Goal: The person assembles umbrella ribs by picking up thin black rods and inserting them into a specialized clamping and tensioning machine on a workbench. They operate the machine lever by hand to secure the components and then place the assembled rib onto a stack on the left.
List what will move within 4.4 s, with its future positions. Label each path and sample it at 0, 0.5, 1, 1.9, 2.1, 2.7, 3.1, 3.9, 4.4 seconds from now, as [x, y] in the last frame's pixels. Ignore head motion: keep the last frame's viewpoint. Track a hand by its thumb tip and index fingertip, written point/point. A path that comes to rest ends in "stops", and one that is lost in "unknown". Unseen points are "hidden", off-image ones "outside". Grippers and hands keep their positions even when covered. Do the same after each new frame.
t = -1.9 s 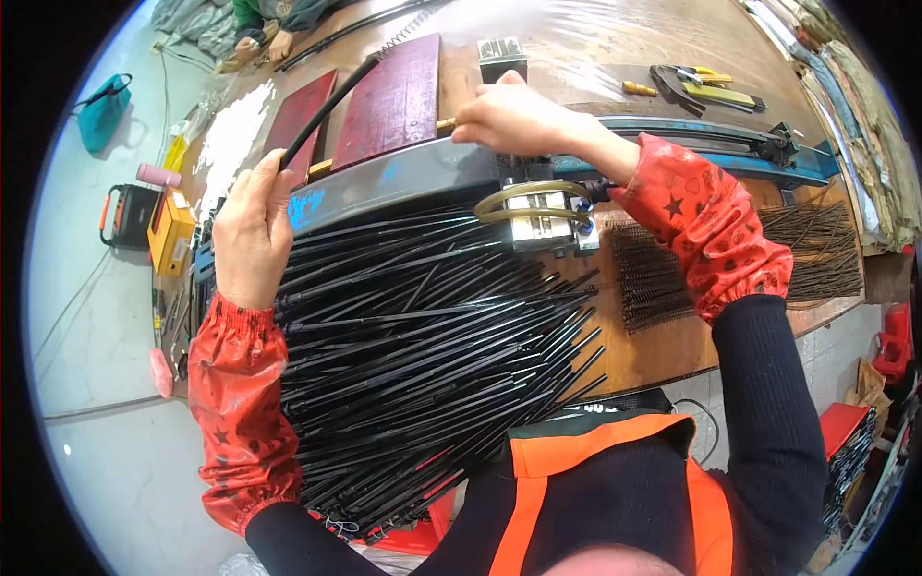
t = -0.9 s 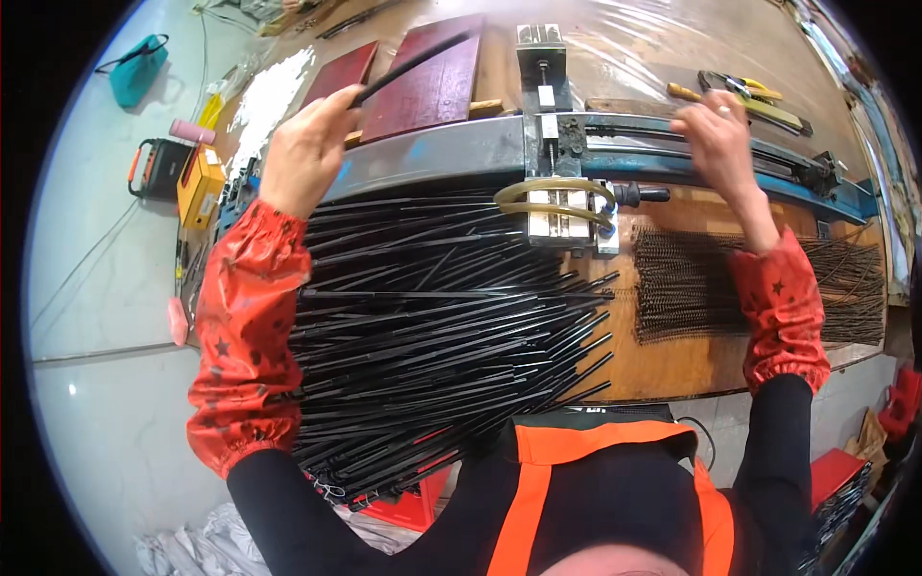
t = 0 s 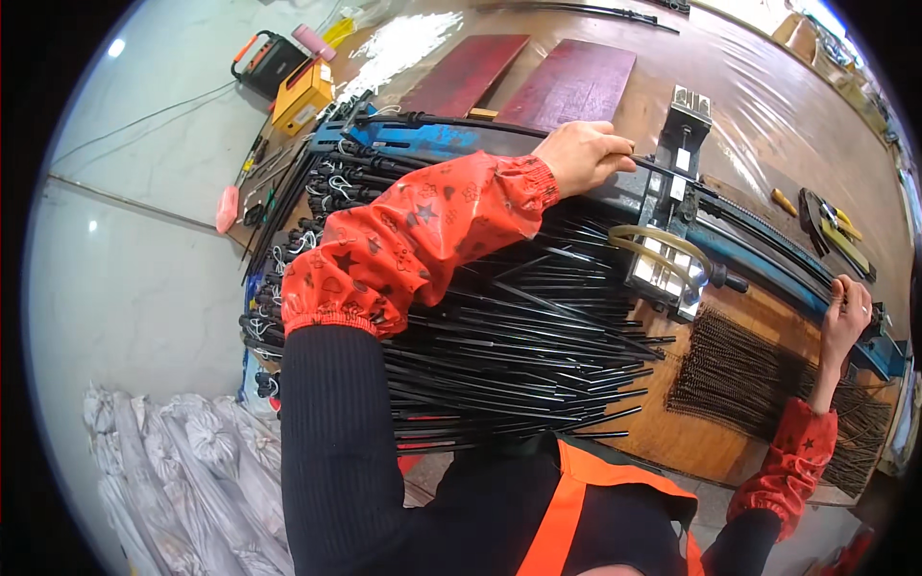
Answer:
black umbrella shaft rod: [555, 137] [520, 134] [536, 124] [540, 12] stops
black umbrella shaft rod: hidden hidden hidden [527, 223] [539, 224] [532, 303] [593, 319] [770, 264] [739, 231]
long thin coil spring: [781, 238] [739, 213] hidden hidden hidden hidden hidden hidden hidden
long thin coil spring: hidden hidden hidden hidden hidden [786, 421] [788, 430] [838, 404] [832, 394]
left hand: [632, 166]/[628, 151] [627, 160]/[621, 149] [641, 159]/[641, 154] [594, 284]/[617, 273] [627, 298]/[634, 286] [623, 342]/[649, 332] [636, 343]/[663, 336] [776, 316]/[793, 308] [748, 264]/[775, 268]
right hand: [842, 282]/[844, 276] [750, 299]/[760, 279] [730, 288]/[744, 281] [709, 370]/[705, 368] [723, 338]/[716, 338] [721, 384]/[715, 366] [703, 394]/[725, 362] [830, 376]/[848, 363] [802, 373]/[828, 347]

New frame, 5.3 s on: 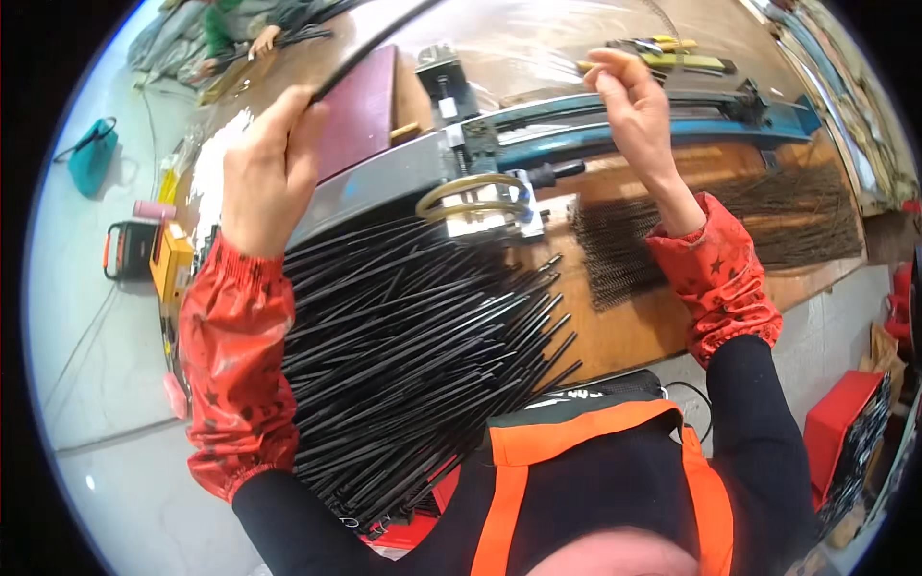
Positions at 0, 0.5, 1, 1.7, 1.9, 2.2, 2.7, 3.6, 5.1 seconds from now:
black umbrella shaft rod: [274, 151] [224, 253] [223, 230] [278, 223] [337, 174] [352, 173] [343, 181] [326, 171] [397, 28]
long thin coil spring: [666, 22] [541, 17] outside [581, 96] [608, 99] [609, 100] [558, 114] hidden hidden
left hand: [315, 114]/[311, 93] [241, 206]/[242, 198] [238, 201]/[231, 190] [329, 197]/[333, 183] [412, 149]/[409, 138] [428, 144]/[418, 141] [418, 152]/[416, 139] [373, 148]/[373, 139] [506, 296]/[509, 283]
right hand: [598, 72]/[589, 55] [514, 106]/[501, 97] [438, 126]/[433, 119] [675, 90]/[670, 84] [691, 97]/[686, 89] [692, 96]/[689, 88] [658, 123]/[637, 93] [604, 276]/[611, 262] [595, 286]/[588, 266]

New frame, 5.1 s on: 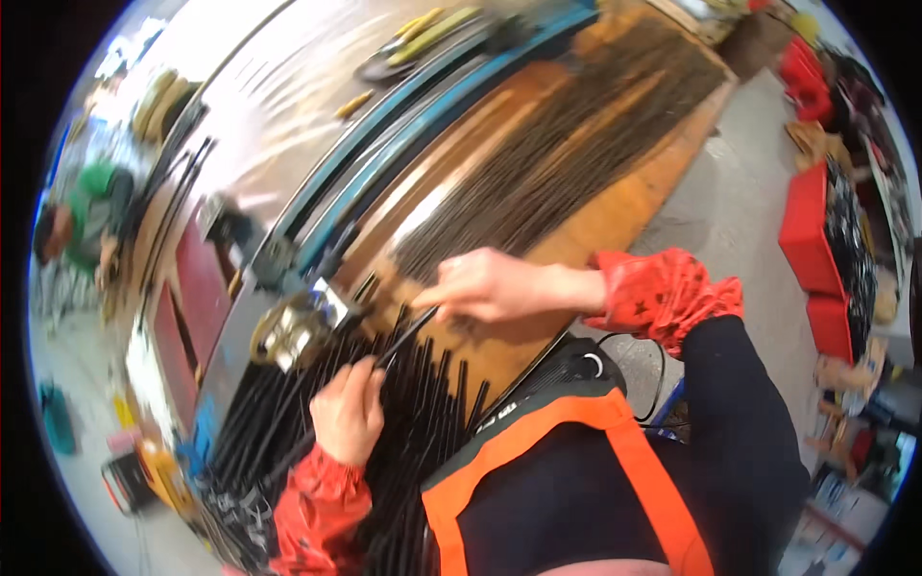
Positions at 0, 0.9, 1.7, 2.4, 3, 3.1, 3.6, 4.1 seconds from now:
black umbrella shaft rod: [334, 410] [287, 269] [328, 243] [253, 295] [147, 361] [146, 398] [177, 436] [207, 364]
long thin coil spring: [540, 209] [562, 102] [604, 108] [515, 116] [299, 63] [269, 68] [154, 222] [348, 142]
left hand: [378, 374]/[373, 362] [341, 247]/[346, 209] [404, 213]/[414, 182] [285, 275]/[301, 232] [149, 318]/[136, 300] [145, 361]/[130, 345] [175, 412]/[160, 398] [236, 302]/[230, 283]
right hand: [445, 316]/[426, 305] [516, 146]/[505, 96] [565, 100]/[568, 73] [454, 173]/[441, 147] [297, 188]/[295, 184] [236, 250]/[232, 243] [237, 288]/[240, 281] [421, 66]/[416, 63]

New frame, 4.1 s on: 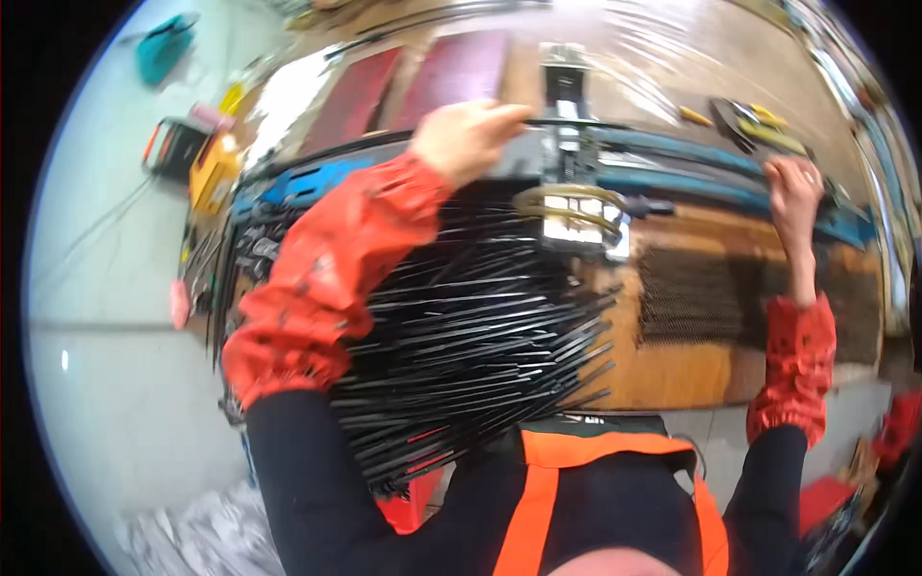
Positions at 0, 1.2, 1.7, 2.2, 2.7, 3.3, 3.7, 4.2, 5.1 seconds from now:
black umbrella shaft rod: [425, 135] [457, 134] [473, 131] [393, 181] hidden hidden hidden [674, 37] hidden
black umbrella shaft rod: hidden hidden hidden hidden [460, 434] [488, 436] [503, 423] [632, 247] [636, 184]
long thin coil spring: [684, 144] [660, 146] hidden hidden hidden hidden hidden hidden hidden
long thin coil spring: hidden hidden hidden hidden hidden [761, 360] [755, 372] [808, 306] [802, 295]
left hand: [516, 131]/[525, 114] [530, 129]/[518, 126] [541, 123]/[530, 121] [465, 159]/[480, 137] [525, 412]/[519, 406] [557, 416]/[558, 400] [576, 401]/[574, 393] [667, 263]/[696, 244] [667, 207]/[698, 198]
right hand: [773, 169]/[771, 163] [694, 226]/[696, 211] [667, 223]/[674, 208] [661, 359]/[655, 342] [645, 339]/[640, 333] [651, 348]/[640, 326] [656, 352]/[634, 325] [759, 274]/[777, 251] [723, 244]/[760, 207]

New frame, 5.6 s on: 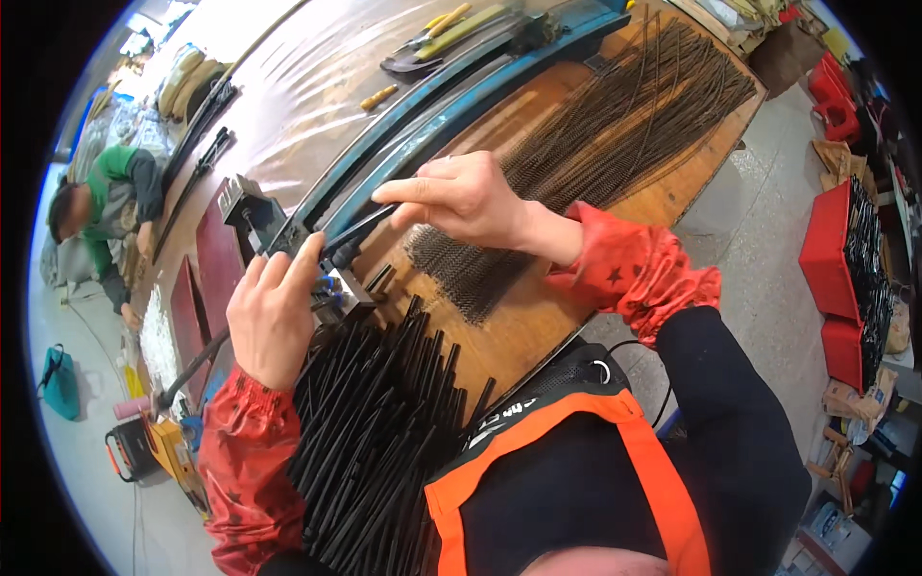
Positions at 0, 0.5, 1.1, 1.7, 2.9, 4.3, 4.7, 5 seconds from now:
black umbrella shaft rod: [264, 295] [159, 340] [181, 407] [229, 317] [238, 317] hidden hidden hidden
black umbrella shaft rod: hidden hidden hidden hidden hidden [435, 507] [436, 494] [428, 461]
long thin coil spring: [504, 144] [278, 90] [177, 207] [397, 119] hidden hidden hidden hidden
left hand: [301, 274]/[317, 234] [153, 320]/[142, 310] [182, 394]/[171, 383] [262, 270]/[256, 265] [265, 267]/[261, 264] [455, 458]/[444, 460] [456, 461]/[441, 443] [454, 438]/[439, 410]
right hand: [401, 223]/[382, 192] [294, 189]/[291, 183] [250, 261]/[257, 250] [465, 62]/[463, 57] [390, 228]/[378, 213] [492, 300]/[472, 303] [495, 309]/[462, 298] [490, 313]/[462, 295]

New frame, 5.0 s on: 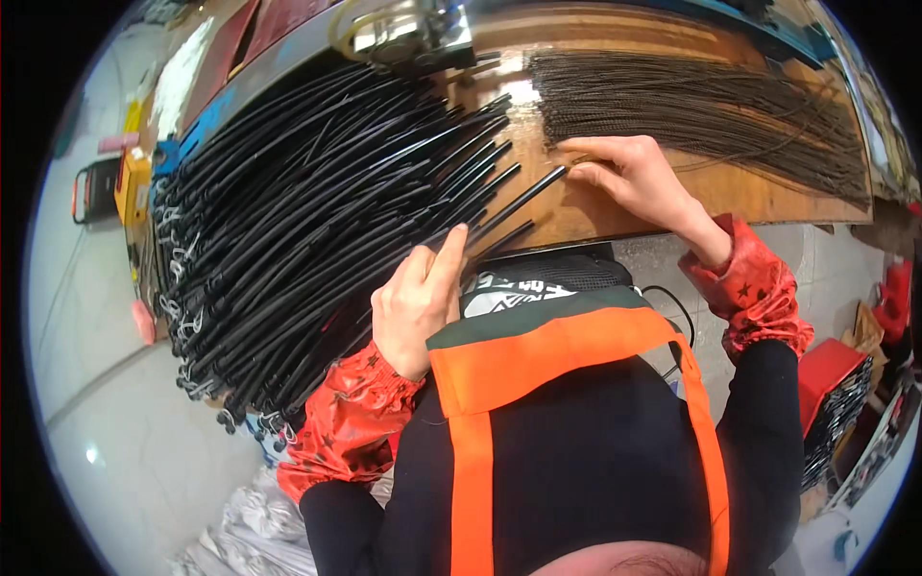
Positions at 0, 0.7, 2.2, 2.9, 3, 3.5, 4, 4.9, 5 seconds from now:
black umbrella shaft rod: [411, 281] [429, 308] outside outside outside outside [202, 3] [228, 83] [257, 59]
long thin coil spring: [706, 161] [737, 165] [791, 97] [769, 87] [775, 90] [719, 55] outside outside outside
left hand: [453, 273]/[463, 229] [494, 263]/[500, 229] [581, 11]/outside [549, 4]/outside [540, 8]/outside outside outside [263, 62]/[268, 46] [325, 24]/[329, 12]
right hand: [575, 173]/[560, 137] [600, 172]/[588, 163] [765, 62]/[776, 52] [725, 53]/[728, 41] [638, 40]/outside [592, 12]/outside outside outside outside

